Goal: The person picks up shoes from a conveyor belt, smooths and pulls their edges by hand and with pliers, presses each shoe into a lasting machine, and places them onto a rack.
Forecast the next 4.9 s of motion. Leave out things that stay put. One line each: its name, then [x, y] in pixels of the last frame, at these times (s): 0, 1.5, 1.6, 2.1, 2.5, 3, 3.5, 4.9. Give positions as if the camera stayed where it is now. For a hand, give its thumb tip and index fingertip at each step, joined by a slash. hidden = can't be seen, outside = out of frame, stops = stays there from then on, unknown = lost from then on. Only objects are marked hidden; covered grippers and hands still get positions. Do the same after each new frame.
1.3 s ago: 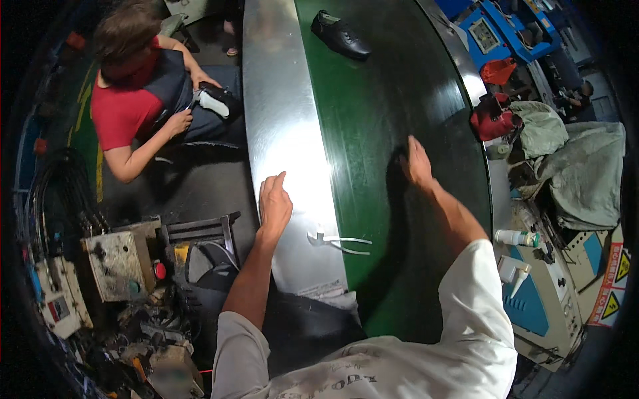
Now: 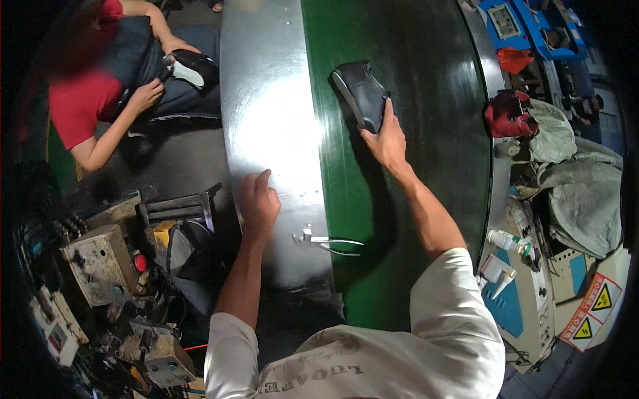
black leather shoe with white insole: [361, 95] [233, 368] [234, 369] [233, 360] [230, 361] [239, 352] [242, 348] [227, 342]
left hand: [265, 187]/[268, 170] [200, 359]/[185, 339] [202, 361]/[185, 344] [197, 352]/[183, 337] [200, 359]/[185, 340] [202, 339]/[189, 323] [207, 339]/[197, 326] [187, 341]/[172, 332]
right hand: [365, 129]/[392, 103] [213, 363]/[190, 332] [214, 363]/[192, 337] [215, 356]/[193, 325] [216, 362]/[185, 331] [211, 345]/[189, 319] [211, 339]/[193, 315] [277, 349]/[249, 360]

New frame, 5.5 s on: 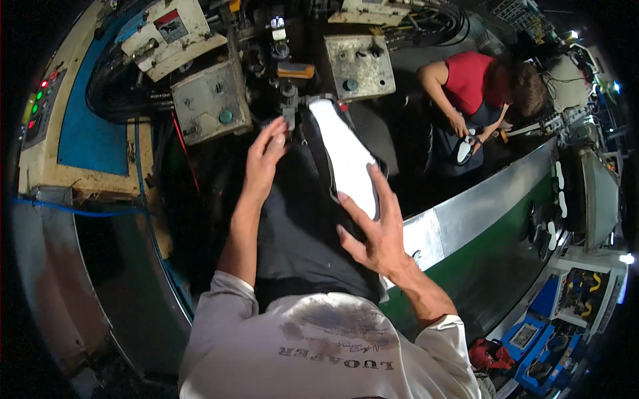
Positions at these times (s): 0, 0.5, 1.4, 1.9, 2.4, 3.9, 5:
black leather shoe with white insole: [342, 160] [296, 26] [290, 47] [287, 34] [274, 10] outside outside
left hand: [283, 138]/[286, 126] [292, 160]/[287, 151] [290, 160]/[282, 145] [307, 148]/[302, 132] [295, 142]/[290, 124] [279, 151]/[277, 141] [282, 148]/[282, 140]
right hand: [345, 228]/[341, 195] [282, 64]/[284, 32] [298, 109]/[301, 94] [270, 79]/[271, 41] [258, 43]/[259, 13] [312, 168]/[321, 150] [299, 166]/[303, 153]

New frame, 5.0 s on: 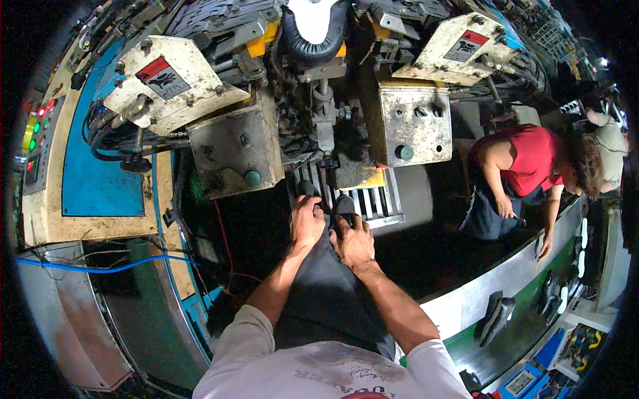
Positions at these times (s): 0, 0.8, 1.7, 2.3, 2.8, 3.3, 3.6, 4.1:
black leather shoe with white insole: [313, 25] [313, 25] [313, 25] [313, 25] [340, 102] [381, 319] [356, 315] [350, 324]
metal lasting pliers: [423, 355] [423, 355] [423, 355] [437, 358] [469, 384] outside outside outside
left hand: [316, 209]/[317, 199] [318, 208]/[318, 199] [327, 205]/[325, 203] [281, 149]/[286, 140] [293, 67]/[321, 73] [329, 239]/[311, 159] [351, 295]/[330, 253] [348, 317]/[329, 270]
right hand: [333, 235]/[340, 218] [333, 232]/[339, 218] [425, 296]/[441, 289] [423, 329]/[434, 329] [450, 316]/[444, 306] [393, 309]/[388, 311] [390, 320]/[396, 324] [366, 317]/[378, 316]

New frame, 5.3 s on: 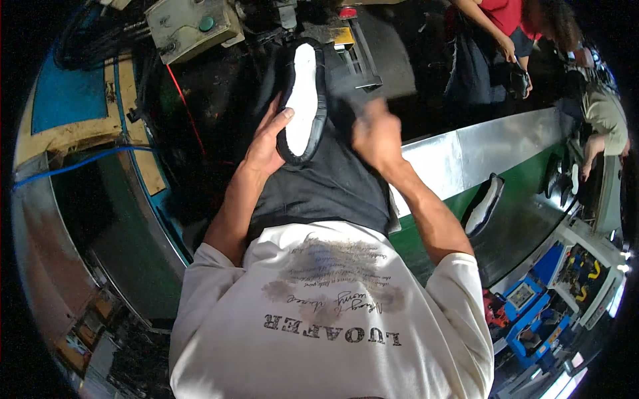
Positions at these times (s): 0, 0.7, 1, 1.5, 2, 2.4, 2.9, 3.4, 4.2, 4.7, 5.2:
black leather shoe with white insole: [302, 102] [324, 102] [318, 96] [322, 92] [330, 81] [337, 71] [364, 89] [435, 147] [505, 125] [509, 161] [434, 153]
metal lasting pliers: [357, 104] [349, 76] [337, 70] [370, 78] [402, 102] [371, 96] [415, 151] [420, 192] stops
left hand: [293, 113]/[289, 93] [322, 141]/[296, 96] [324, 140]/[294, 96] [323, 132]/[297, 93] [327, 152]/[308, 101] [328, 149]/[315, 97] [329, 169]/[338, 123] [334, 187]/[351, 154] [378, 127]/[375, 113] [336, 149]/[345, 69] [335, 161]/[333, 102]
right hand: [364, 119]/[371, 111] [365, 89]/[373, 79] [357, 83]/[366, 73] [362, 101]/[371, 89] [397, 119]/[402, 123] [380, 119]/[388, 110] [407, 165]/[415, 164] [369, 193]/[379, 131] [336, 134]/[371, 92] [337, 151]/[386, 97] [374, 134]/[364, 127]

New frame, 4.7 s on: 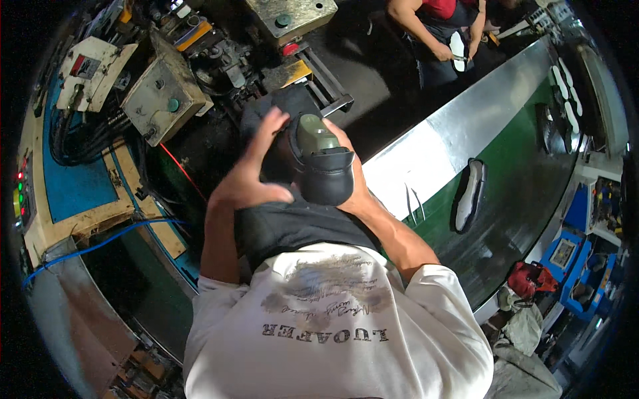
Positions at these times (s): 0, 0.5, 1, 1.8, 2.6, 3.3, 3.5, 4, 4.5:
black leather shoe with white insole: [323, 160] [312, 172] [291, 165] [204, 204] [158, 284] stops
black leather shoe with white insole: [469, 196] [469, 196] [469, 196] [469, 196] [469, 196] [469, 196] [469, 196] [451, 197] [453, 170]
left hand: [295, 183]/[282, 111] [312, 190]/[289, 141] [304, 205]/[265, 143] [219, 220]/[190, 206] [186, 293]/[163, 287] [234, 194]/[227, 180] [316, 163]/[315, 141] [295, 163]/[299, 151] [379, 122]/[380, 97]
right hand: [302, 183]/[325, 121] [320, 160]/[312, 156] [306, 96]/[287, 85] [276, 114]/[280, 112] [307, 114]/[303, 114] [436, 114]/[440, 105] [472, 176]/[492, 170] [444, 206]/[467, 211] [425, 186]/[428, 183]

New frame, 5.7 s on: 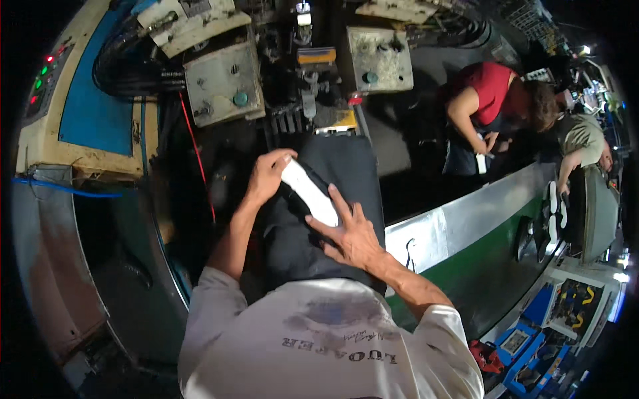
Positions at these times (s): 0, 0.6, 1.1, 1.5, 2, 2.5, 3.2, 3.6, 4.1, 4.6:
black leather shoe with white insole: [309, 195] [322, 2] [309, 7] outside outside stops
left hand: [289, 157]/[294, 156] [316, 144]/[313, 133] [310, 146]/[308, 135] [306, 145]/[304, 134] [307, 145]/[304, 134] [311, 144]/[309, 133] [315, 144]/[313, 138] [303, 144]/[300, 137] [298, 137]/[297, 134] [299, 136]/[298, 135]
right hand: [330, 245]/[310, 220] [314, 46]/[315, 12] [297, 55]/[299, 17] [289, 38]/[294, 2] [279, 0]/outside [285, 8]/outside [336, 149]/[339, 148] [319, 152]/[325, 138] [314, 152]/[318, 145] [316, 151]/[319, 144]

